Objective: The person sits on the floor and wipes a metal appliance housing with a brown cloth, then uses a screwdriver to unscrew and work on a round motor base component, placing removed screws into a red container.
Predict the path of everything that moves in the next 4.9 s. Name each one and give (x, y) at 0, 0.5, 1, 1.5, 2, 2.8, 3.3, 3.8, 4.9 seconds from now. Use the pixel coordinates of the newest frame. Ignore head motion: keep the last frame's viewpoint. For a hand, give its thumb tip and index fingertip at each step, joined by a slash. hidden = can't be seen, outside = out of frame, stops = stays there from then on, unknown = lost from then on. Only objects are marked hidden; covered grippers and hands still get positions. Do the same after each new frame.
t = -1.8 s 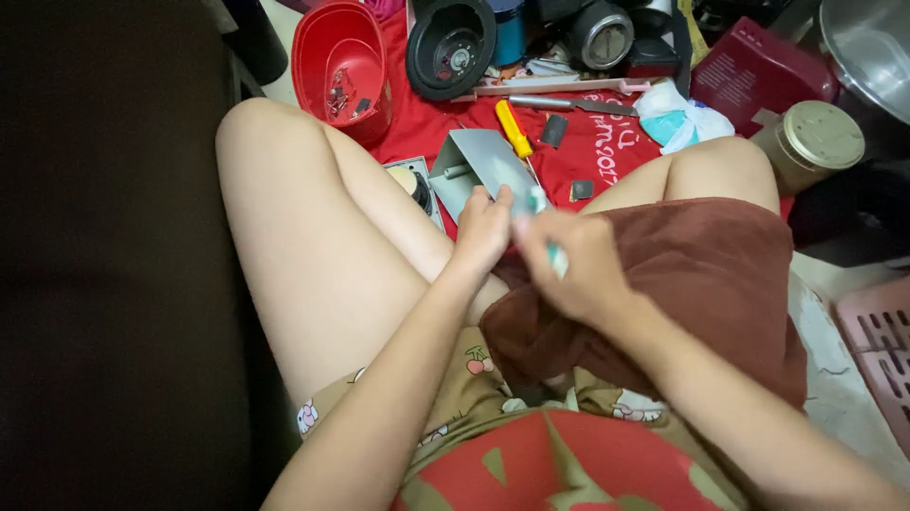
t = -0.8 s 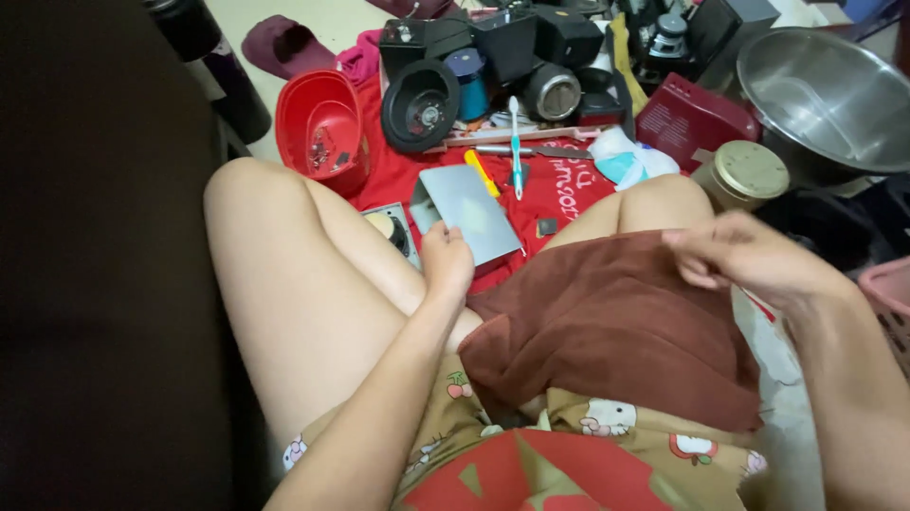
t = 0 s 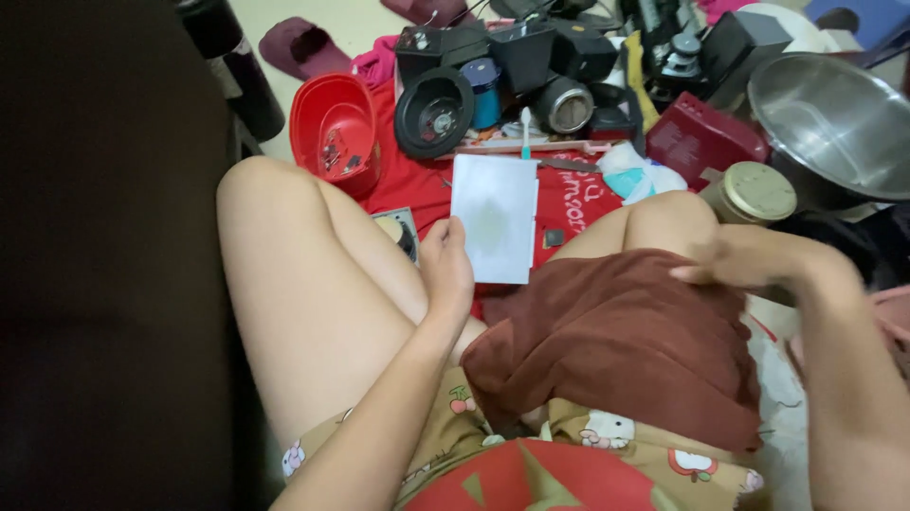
gray box-shaped housing: (493, 219) (486, 209) (526, 152) hidden hidden hidden hidden (476, 212) (522, 218)
brown cloth: (614, 341) (600, 297) (468, 242) (490, 244) (507, 265) (550, 167) (463, 222) (511, 248) (537, 302)
left hand: (454, 223)/(468, 228) (449, 215)/(468, 218) (456, 220)/(469, 222) (460, 241)/(471, 240) (469, 239)/(471, 252) (499, 212)/(482, 190) (466, 219)/(496, 211) (489, 211)/(511, 230) (468, 220)/(494, 250)
right hand: (684, 273)/(712, 281) (689, 157)/(653, 177) (436, 224)/(440, 188) (499, 149)/(512, 169) (510, 191)/(490, 185) (553, 192)/(549, 198) (494, 235)/(498, 235) (492, 261)/(475, 236) (560, 211)/(565, 186)

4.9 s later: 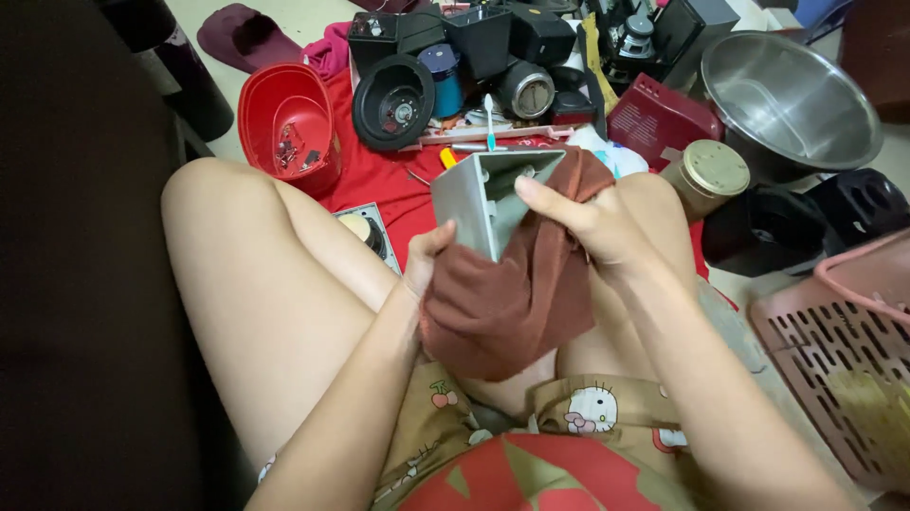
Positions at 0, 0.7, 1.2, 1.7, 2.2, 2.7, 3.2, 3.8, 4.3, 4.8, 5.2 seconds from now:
gray box-shaped housing: (495, 206) (542, 303) (520, 253) (470, 192) (516, 202) (529, 186) (389, 207) hidden hidden (452, 216) (446, 214)
brown cloth: (512, 291) (499, 388) (499, 354) (536, 240) (542, 299) (564, 274) (516, 187) (480, 215) (528, 260) (512, 250) (510, 254)
left hand: (439, 209)/(467, 240) (384, 269)/(411, 302) (441, 248)/(503, 258) (443, 222)/(485, 225) (482, 198)/(482, 215) (550, 262)/(508, 267) (435, 225)/(433, 228) (467, 237)/(472, 237) (499, 259)/(505, 272) (474, 240)/(472, 260) (467, 242)/(467, 258)
right hand: (533, 199)/(538, 172) (517, 195)/(475, 204) (568, 277)/(563, 267) (640, 186)/(631, 121) (550, 229)/(566, 215) (576, 182)/(597, 210) (672, 141)/(700, 101) (474, 209)/(498, 119) (569, 163)/(545, 160) (549, 202)/(528, 204) (538, 204)/(522, 202)

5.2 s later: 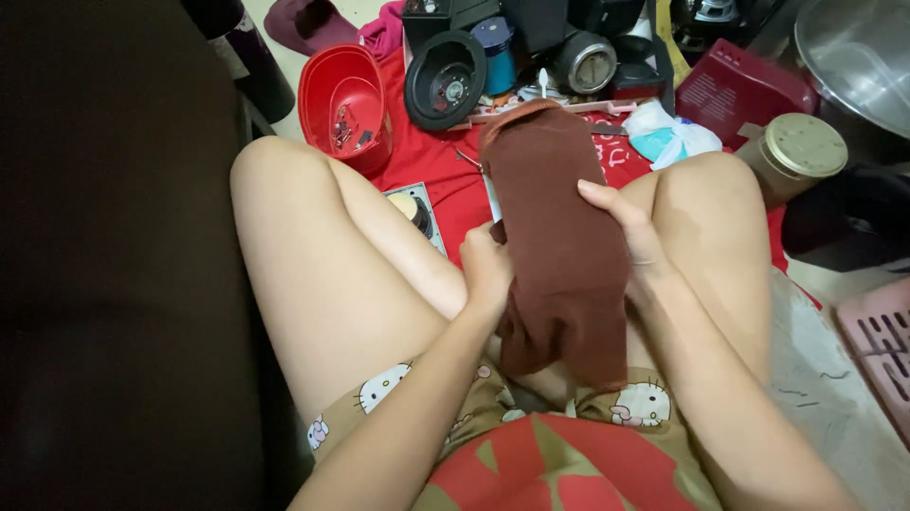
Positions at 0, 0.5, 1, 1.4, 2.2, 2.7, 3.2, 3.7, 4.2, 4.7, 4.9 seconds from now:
brown cloth: (557, 241) (560, 242) (563, 242) (567, 237) (568, 233) (568, 233) (569, 232) (567, 232) (544, 223) (547, 226) (550, 229)
left hand: (513, 228)/(512, 244) (511, 224)/(512, 241) (515, 218)/(514, 242) (524, 209)/(520, 239) (525, 208)/(519, 237) (525, 209)/(519, 237) (524, 210)/(519, 238) (521, 212)/(514, 236) (506, 210)/(511, 227) stops
right hand: (589, 189)/(573, 187) (594, 177)/(573, 183) (594, 178)/(573, 184) (589, 172)/(581, 170) (593, 170)/(589, 171) (596, 173)/(598, 180) (595, 174)/(597, 181) (601, 174)/(605, 167) (564, 187)/(579, 153) (559, 193)/(575, 161) (562, 187)/(581, 163)

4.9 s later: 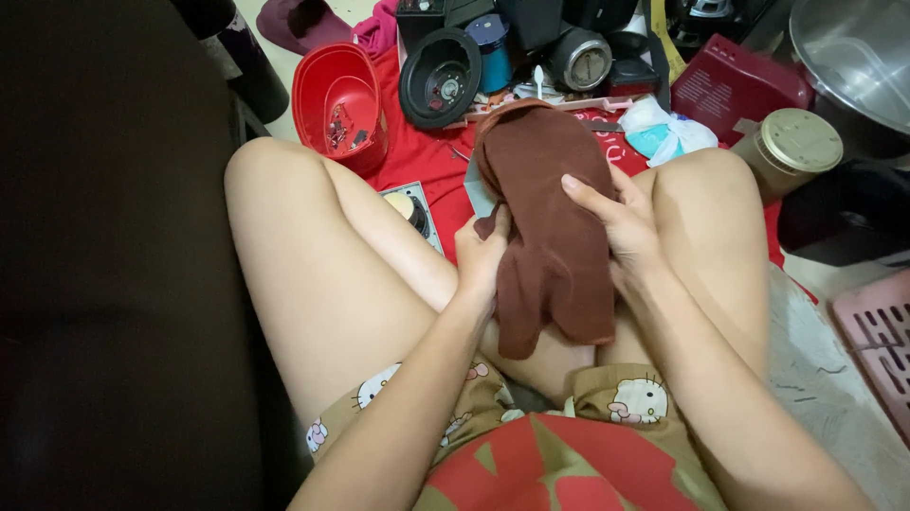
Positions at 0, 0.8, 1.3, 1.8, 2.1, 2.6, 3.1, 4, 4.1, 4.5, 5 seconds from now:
gray box-shaped housing: (478, 189) (473, 187) (479, 186) (490, 196) (508, 208) hidden hidden hidden hidden hidden (566, 282)
brown cloth: (547, 224) (545, 225) (551, 226) (543, 242) (562, 257) (570, 257) (555, 245) (603, 278) (612, 272) (572, 250) (482, 238)
left hand: (509, 206)/(511, 226) (506, 203)/(509, 218) (510, 207)/(510, 219) (518, 225)/(516, 218) (536, 229)/(536, 235) (506, 205)/(518, 235) (478, 172)/(487, 190) (599, 249)/(574, 241) (609, 252)/(559, 256) (513, 229)/(509, 253) (472, 217)/(480, 229)
right hand: (559, 182)/(578, 158) (576, 184)/(568, 171) (582, 178)/(593, 169) (482, 171)/(485, 108) (490, 172)/(499, 174) (588, 175)/(577, 151) (626, 194)/(606, 181) (665, 176)/(629, 166) (688, 167)/(651, 169) (608, 148)/(582, 162) (531, 172)/(520, 136)

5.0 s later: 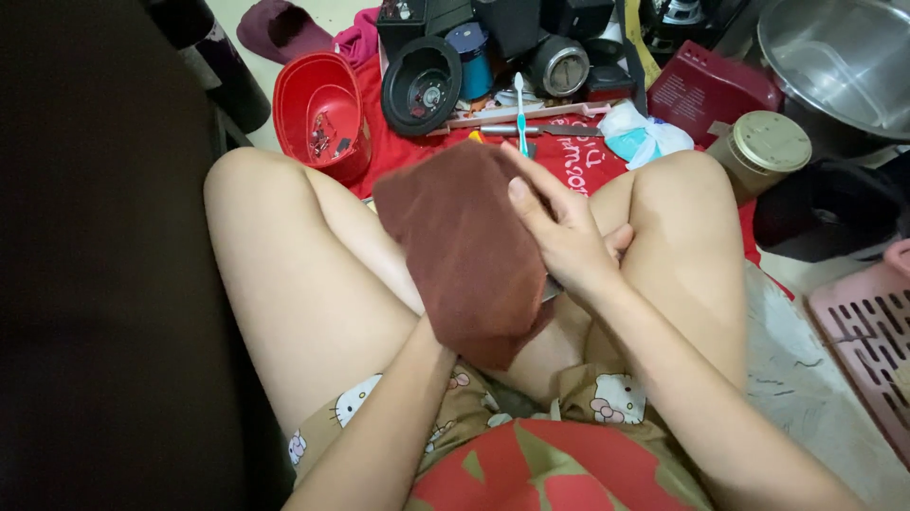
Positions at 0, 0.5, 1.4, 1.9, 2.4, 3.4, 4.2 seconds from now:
brown cloth: (466, 248) (501, 221) (525, 264) (532, 271) (532, 274) (526, 280) (571, 251)
left hand: (456, 227)/(464, 239) (452, 218)/(448, 225) (479, 226)/(476, 241) (509, 230)/(489, 253) (504, 233)/(492, 256) (475, 238)/(478, 261) (541, 237)/(540, 240)
right hand: (511, 184)/(499, 148) (598, 158)/(593, 135) (529, 237)/(555, 185) (530, 220)/(550, 185) (529, 251)/(573, 204) (525, 251)/(570, 193) (622, 204)/(612, 200)

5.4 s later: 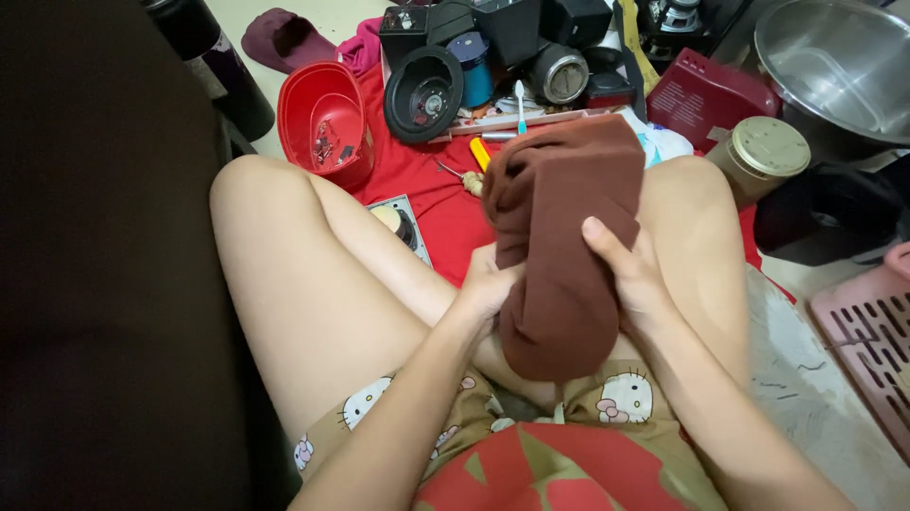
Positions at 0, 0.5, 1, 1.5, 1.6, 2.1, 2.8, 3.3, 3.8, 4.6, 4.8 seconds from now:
gray box-shaped housing: hidden hidden hidden hidden hidden (464, 217) (464, 217) (464, 217) (464, 217) (572, 136) (574, 138)
brown cloth: (563, 241) (512, 229) (489, 234) (507, 226) (520, 210) (706, 200) (647, 228) (648, 263) (608, 305) stops
gray panel with round speaker driver: (394, 224) (394, 224) (394, 224) (394, 224) (394, 224) (394, 224) (394, 224) (394, 224) (381, 222) (429, 211) (445, 229)
left hand: (541, 259)/(537, 247) (471, 220)/(466, 240) (442, 218)/(427, 231) (468, 191)/(470, 192) (477, 163)/(481, 153) (620, 80)/(606, 51) (666, 285)/(655, 273) (659, 330)/(653, 328) (385, 213)/(354, 208) (432, 219)/(405, 184) (444, 232)/(420, 197)
right hand: (585, 221)/(590, 205) (557, 181)/(560, 218) (509, 189)/(515, 215) (560, 148)/(563, 140) (599, 133)/(601, 124) (886, 133)/(872, 121) (679, 302)/(688, 295) (716, 348)/(717, 362) (560, 205)/(562, 221) (594, 159)/(597, 175) (601, 152)/(596, 164)

